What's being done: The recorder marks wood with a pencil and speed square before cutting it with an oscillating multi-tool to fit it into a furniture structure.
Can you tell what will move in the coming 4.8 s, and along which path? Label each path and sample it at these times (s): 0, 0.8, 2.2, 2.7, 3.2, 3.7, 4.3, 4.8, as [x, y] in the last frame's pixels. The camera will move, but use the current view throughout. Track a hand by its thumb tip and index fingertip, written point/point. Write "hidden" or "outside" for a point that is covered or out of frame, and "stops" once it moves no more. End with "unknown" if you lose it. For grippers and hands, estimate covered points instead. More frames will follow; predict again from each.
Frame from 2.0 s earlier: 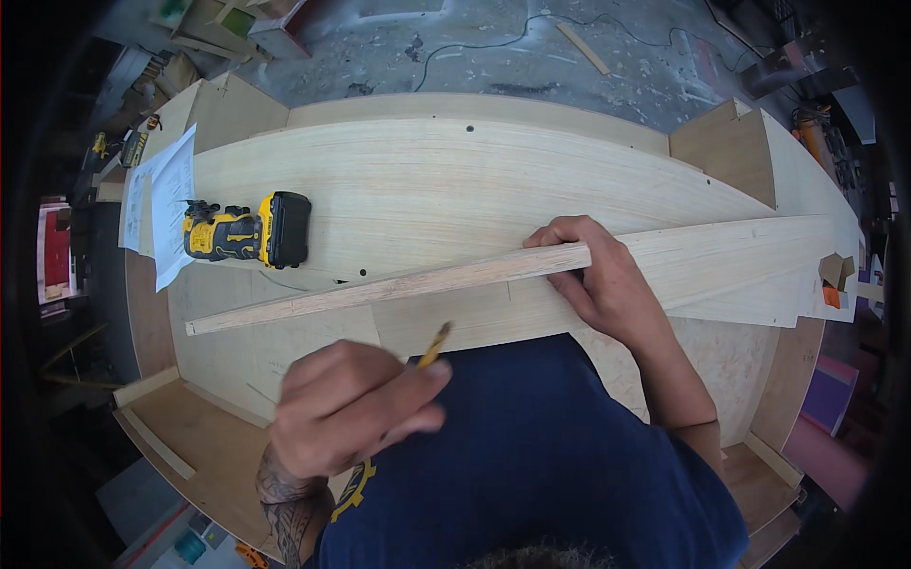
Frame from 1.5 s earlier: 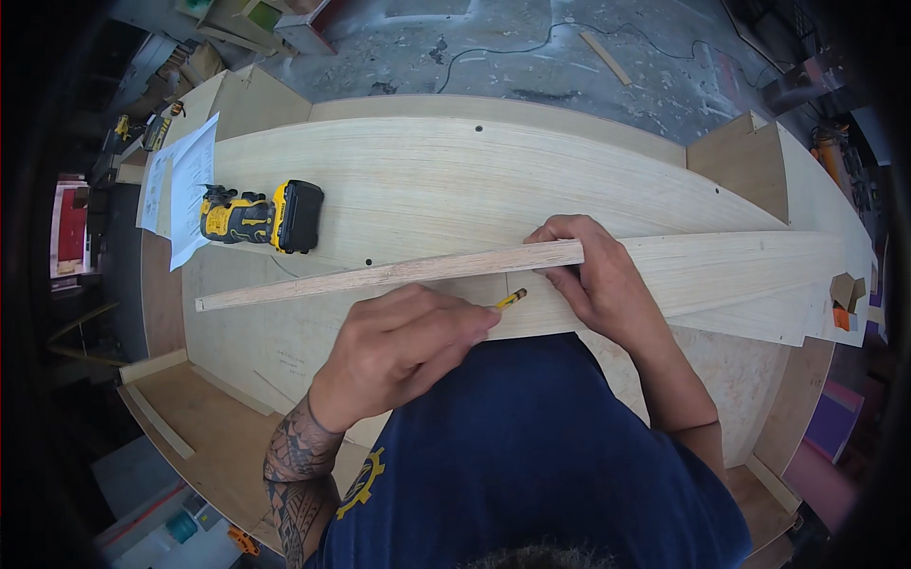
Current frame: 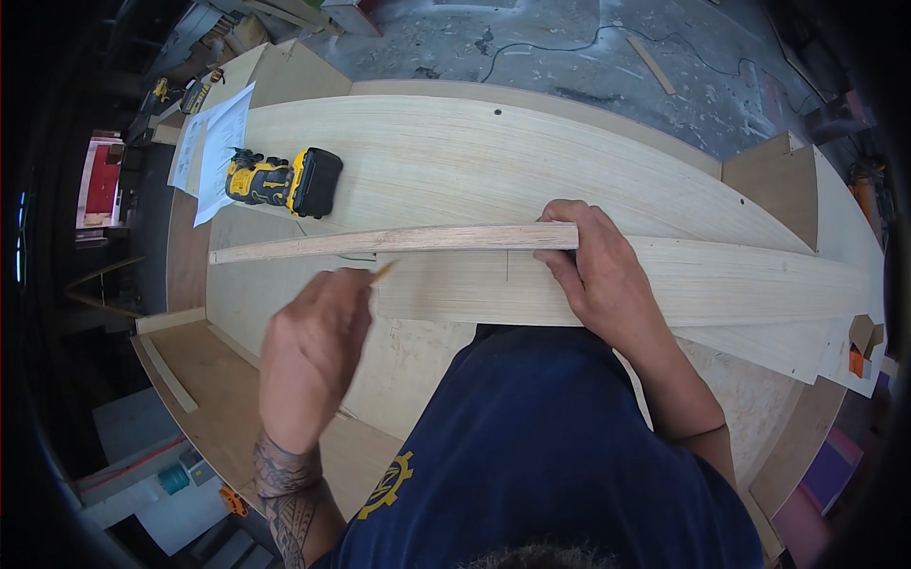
yellow pencil: [380, 273] [232, 300] hidden [376, 351] [446, 273] [410, 244] [374, 259] [367, 252]
shorter plain plywood board: [399, 239] [375, 237] [211, 145] [153, 304] [153, 304] [153, 304] [153, 304] hidden
long plywood board with pencil marks: [669, 283] [669, 283] [492, 345] [598, 290] [482, 307] [431, 290] [381, 276] [370, 274]
left hand: [365, 295]/[365, 283] [268, 294]/[236, 277] [226, 141]/[214, 140] [400, 413]/[387, 310] [464, 279]/[467, 258] [428, 250]/[426, 229] [386, 251]/[378, 237] [373, 248]/[365, 240]
right hand: [544, 247]/[546, 212] [581, 218]/[582, 169] [589, 495]/[704, 506] [536, 337]/[621, 311] [502, 316]/[568, 277] [437, 256]/[423, 222] [370, 238]/[353, 226] [348, 220]/[333, 214]

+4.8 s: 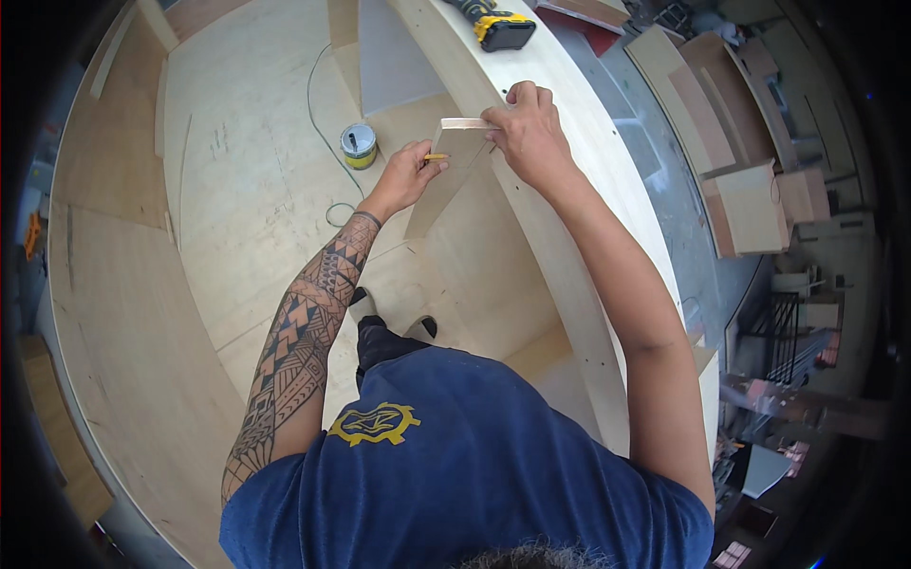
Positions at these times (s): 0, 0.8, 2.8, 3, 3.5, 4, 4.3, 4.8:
yellow pencil: [434, 156] [470, 192] [491, 159] stops
left hand: [445, 160]/[442, 149] [470, 203]/[471, 192] [491, 172]/[489, 153] stops

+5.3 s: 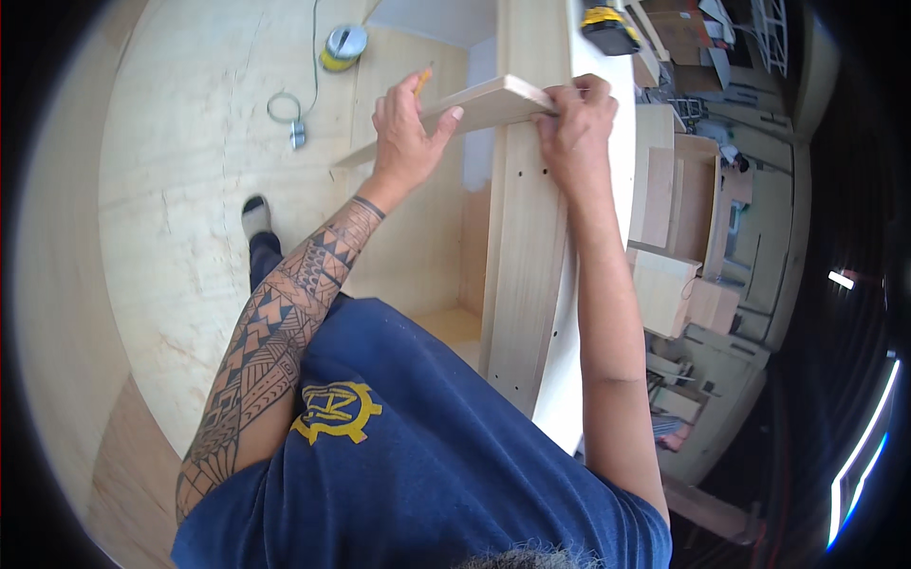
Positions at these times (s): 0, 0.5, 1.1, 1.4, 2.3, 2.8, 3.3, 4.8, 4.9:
yellow pencil: [421, 84] [393, 77] [519, 52] [595, 50] [510, 278] [496, 284] [511, 283] [620, 186] [606, 194]
long plywood board with pencil marks: [453, 114] [426, 168] [469, 261] [434, 331] [396, 392] [393, 393] [398, 395] [549, 439] [565, 426]
left hand: [453, 105]/[433, 76] [454, 98]/[433, 65] [548, 24]/[533, 16] [591, 40]/[615, 27] [507, 290]/[509, 285] [497, 293]/[499, 289] [507, 294]/[509, 291] [638, 190]/[629, 205] [626, 200]/[618, 212]
right hand: [542, 113]/[545, 89] [497, 271]/[531, 239] [446, 289]/[454, 282] [430, 363]/[430, 357] [403, 418]/[409, 415] [402, 419]/[409, 412] [406, 420]/[414, 415] [544, 455]/[545, 446] [556, 441]/[554, 434]

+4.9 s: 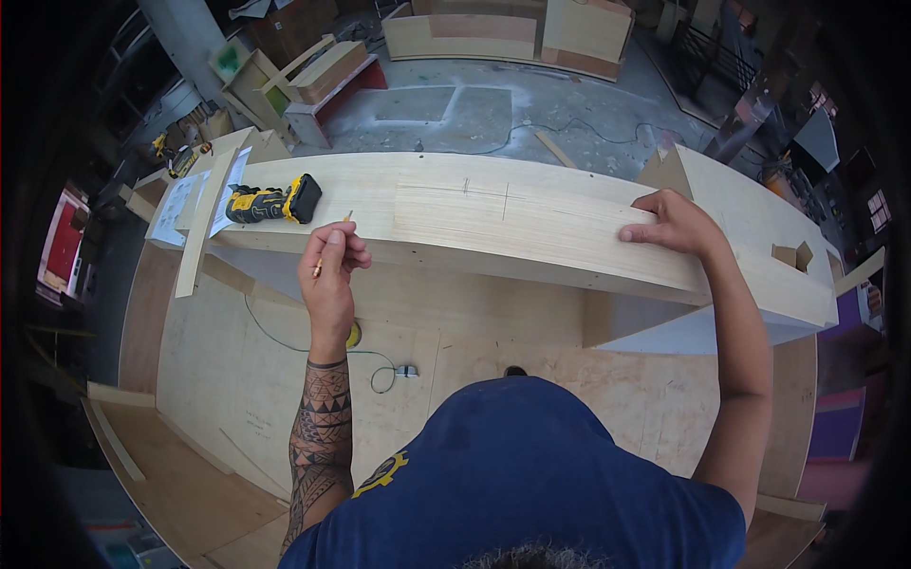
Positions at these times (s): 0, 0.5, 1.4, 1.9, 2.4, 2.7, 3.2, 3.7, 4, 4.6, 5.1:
yellow pencil: [332, 245] [303, 282] hidden hidden [367, 169] [365, 186] [351, 211] [354, 207] stops
shorter plain plywood board: [202, 218] [202, 218] [206, 213] [348, 87] [497, 198] [501, 224] [495, 183] [494, 177] stops
long plywood board with pencil marks: [601, 225] [562, 212] [569, 233] [584, 232] [590, 258] stops
left hand: [333, 230]/[350, 223] [310, 256]/[318, 250] [202, 252]/[189, 259] [288, 188]/[258, 124] [395, 232]/[392, 171] [369, 242]/[382, 194] [346, 251]/[367, 216] [347, 245]/[369, 211] stops
right hand: [619, 236]/[630, 226] [573, 220]/[583, 211] [593, 204]/[605, 201] [514, 265]/[527, 198] [581, 227]/[623, 175] [598, 249]/[609, 230] [602, 248]/[627, 218] [602, 248]/[632, 218] [603, 245]/[631, 216] stops

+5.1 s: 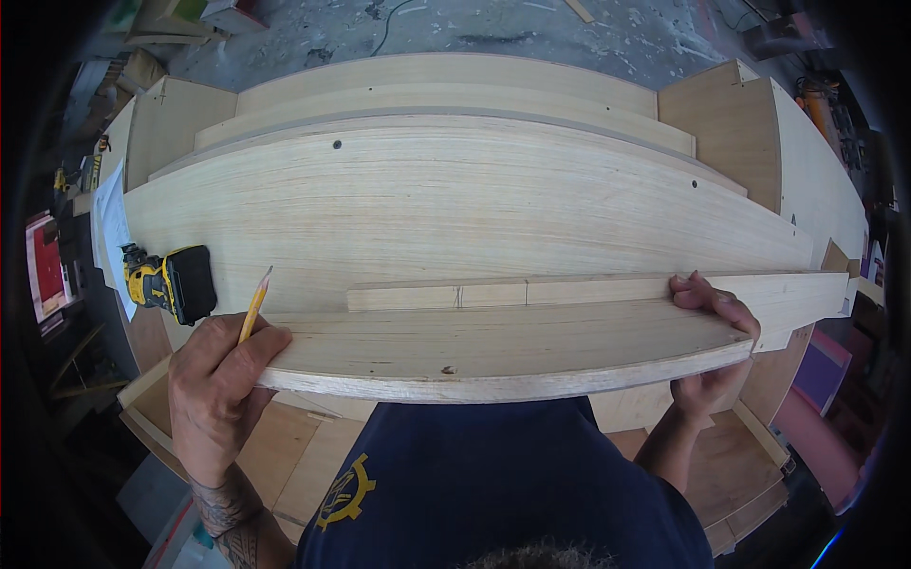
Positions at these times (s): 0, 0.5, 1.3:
yellow pencil: [253, 309] [255, 302] [177, 426]
shorter plain plywood board: [505, 353] [501, 355] [472, 324]
left hand: [275, 377]/[275, 330] [272, 376]/[276, 328] [277, 469]/[250, 445]
right hand: [674, 350]/[720, 291] [681, 360]/[741, 282] [590, 321]/[595, 315]

